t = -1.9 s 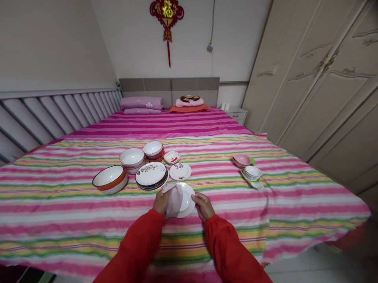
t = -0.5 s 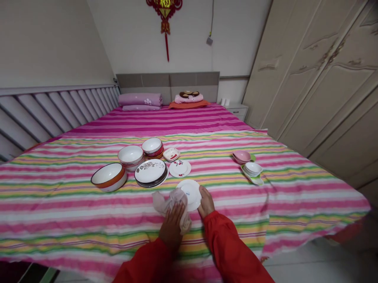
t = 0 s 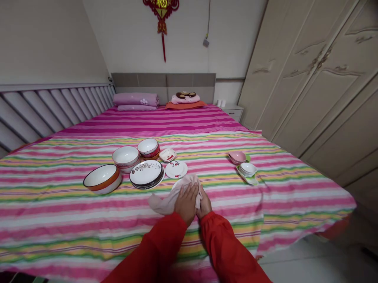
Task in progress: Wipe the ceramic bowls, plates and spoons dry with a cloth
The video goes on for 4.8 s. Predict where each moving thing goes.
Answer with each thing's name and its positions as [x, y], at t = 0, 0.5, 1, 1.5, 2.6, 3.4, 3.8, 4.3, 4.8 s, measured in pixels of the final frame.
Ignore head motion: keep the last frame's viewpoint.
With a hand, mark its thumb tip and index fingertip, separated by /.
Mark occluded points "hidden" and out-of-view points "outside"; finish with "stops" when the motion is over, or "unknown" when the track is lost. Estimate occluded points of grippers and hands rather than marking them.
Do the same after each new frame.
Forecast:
pale pink cloth: [176, 194] [171, 197] [169, 196] [177, 195] [174, 191] [170, 203] [175, 192] [175, 200] [176, 190]
left hand: [196, 202]/[199, 187] [179, 213]/[185, 196] [179, 201]/[182, 186] [190, 206]/[196, 189] [181, 192]/[186, 185] [175, 216]/[179, 203] [188, 194]/[187, 182] [193, 216]/[200, 202] [183, 191]/[183, 180]

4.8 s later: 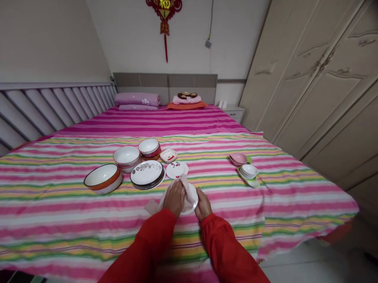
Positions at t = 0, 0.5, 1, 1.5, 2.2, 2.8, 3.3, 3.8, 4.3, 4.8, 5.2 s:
pale pink cloth: [176, 191] [173, 198] [167, 191] [164, 190] [177, 190] [175, 198] [168, 196] stops
small white plate with red flowers: [186, 197] [189, 196] [176, 190] [181, 192] [186, 191] [184, 191] [182, 194] [203, 178] [216, 155] [220, 150] [220, 151]
left hand: [184, 193]/[184, 181] [191, 213]/[188, 195] [170, 184]/[172, 183] [160, 182]/[165, 184] [191, 195]/[192, 189] [190, 209]/[194, 198] [172, 200]/[175, 196] [168, 202]/[170, 198] stops
right hand: [197, 186]/[191, 186] [195, 189]/[193, 183] [193, 189]/[190, 186] [191, 189]/[189, 189] [193, 188]/[188, 189] [192, 189]/[188, 190] [193, 190]/[190, 197] [213, 178]/[212, 180] [221, 155]/[221, 153] [223, 151]/[222, 151] [196, 157]/[198, 161]

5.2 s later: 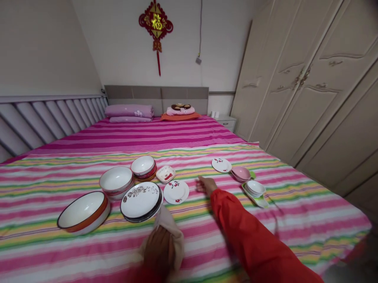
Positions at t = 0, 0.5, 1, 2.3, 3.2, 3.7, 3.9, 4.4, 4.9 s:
pale pink cloth: [167, 230] [166, 231] [167, 233] [187, 215] [180, 213] [176, 230] [179, 223] [165, 221] [178, 223]
small white plate with red flowers: [176, 191] [176, 192] [188, 201] hidden hidden [191, 220] [191, 221] [189, 224] hidden
left hand: [169, 239]/[174, 230] [169, 239]/[173, 230] [168, 238]/[172, 229] [205, 227]/[193, 206] [202, 227]/[193, 205] [201, 266]/[193, 231] [209, 246]/[200, 218] [190, 237]/[180, 214] [212, 245]/[202, 216]
right hand: [198, 175]/[199, 179] [184, 192]/[191, 190] [195, 198]/[200, 199] [198, 218]/[194, 209] [201, 218]/[196, 216] stops

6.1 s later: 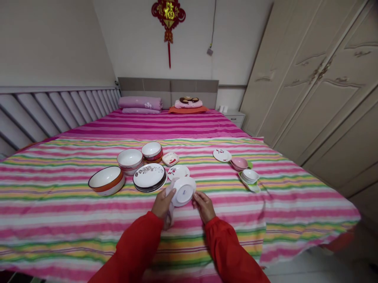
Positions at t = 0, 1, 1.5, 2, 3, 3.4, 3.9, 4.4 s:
pale pink cloth: [169, 206] [180, 195] [170, 201] [178, 205] [178, 194] [173, 195] [178, 192] [179, 202]
small white plate with red flowers: [184, 192] [190, 199] [188, 200] [190, 192] [190, 194] [187, 196] [189, 197] hidden
left hand: [177, 188]/[179, 184] [193, 197]/[196, 187] [177, 211]/[177, 199] [200, 219]/[201, 204] [193, 206]/[194, 193] [182, 204]/[183, 193] [191, 196]/[190, 186] [195, 217]/[197, 202]

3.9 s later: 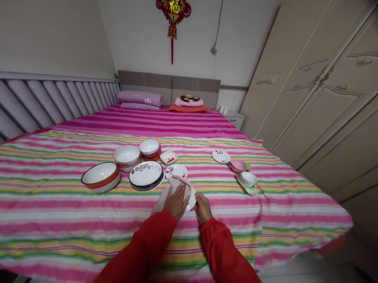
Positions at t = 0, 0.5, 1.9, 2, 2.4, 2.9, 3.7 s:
pale pink cloth: [175, 191] [176, 202] [177, 198] [178, 194] [180, 193] [174, 220] [180, 194]
left hand: [188, 196]/[187, 186] [191, 217]/[194, 203] [194, 212]/[197, 198] [195, 201]/[196, 190] [182, 210]/[186, 191] [178, 189]/[178, 190] [186, 207]/[192, 201]

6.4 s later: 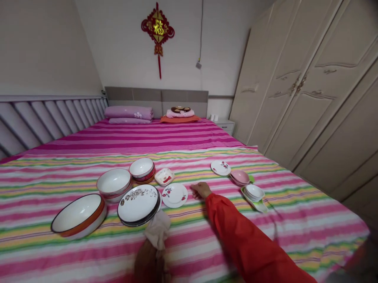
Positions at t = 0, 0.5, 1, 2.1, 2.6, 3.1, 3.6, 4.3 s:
pale pink cloth: hidden [159, 233] hidden [175, 236] [185, 218] [182, 241] [182, 218] [187, 228]
small white plate with red flowers: [175, 195] [179, 200] [185, 224] stops
right hand: [190, 185]/[194, 186] [183, 201]/[192, 200] [195, 225]/[194, 214] [197, 222]/[193, 213] [198, 220]/[194, 215] stops

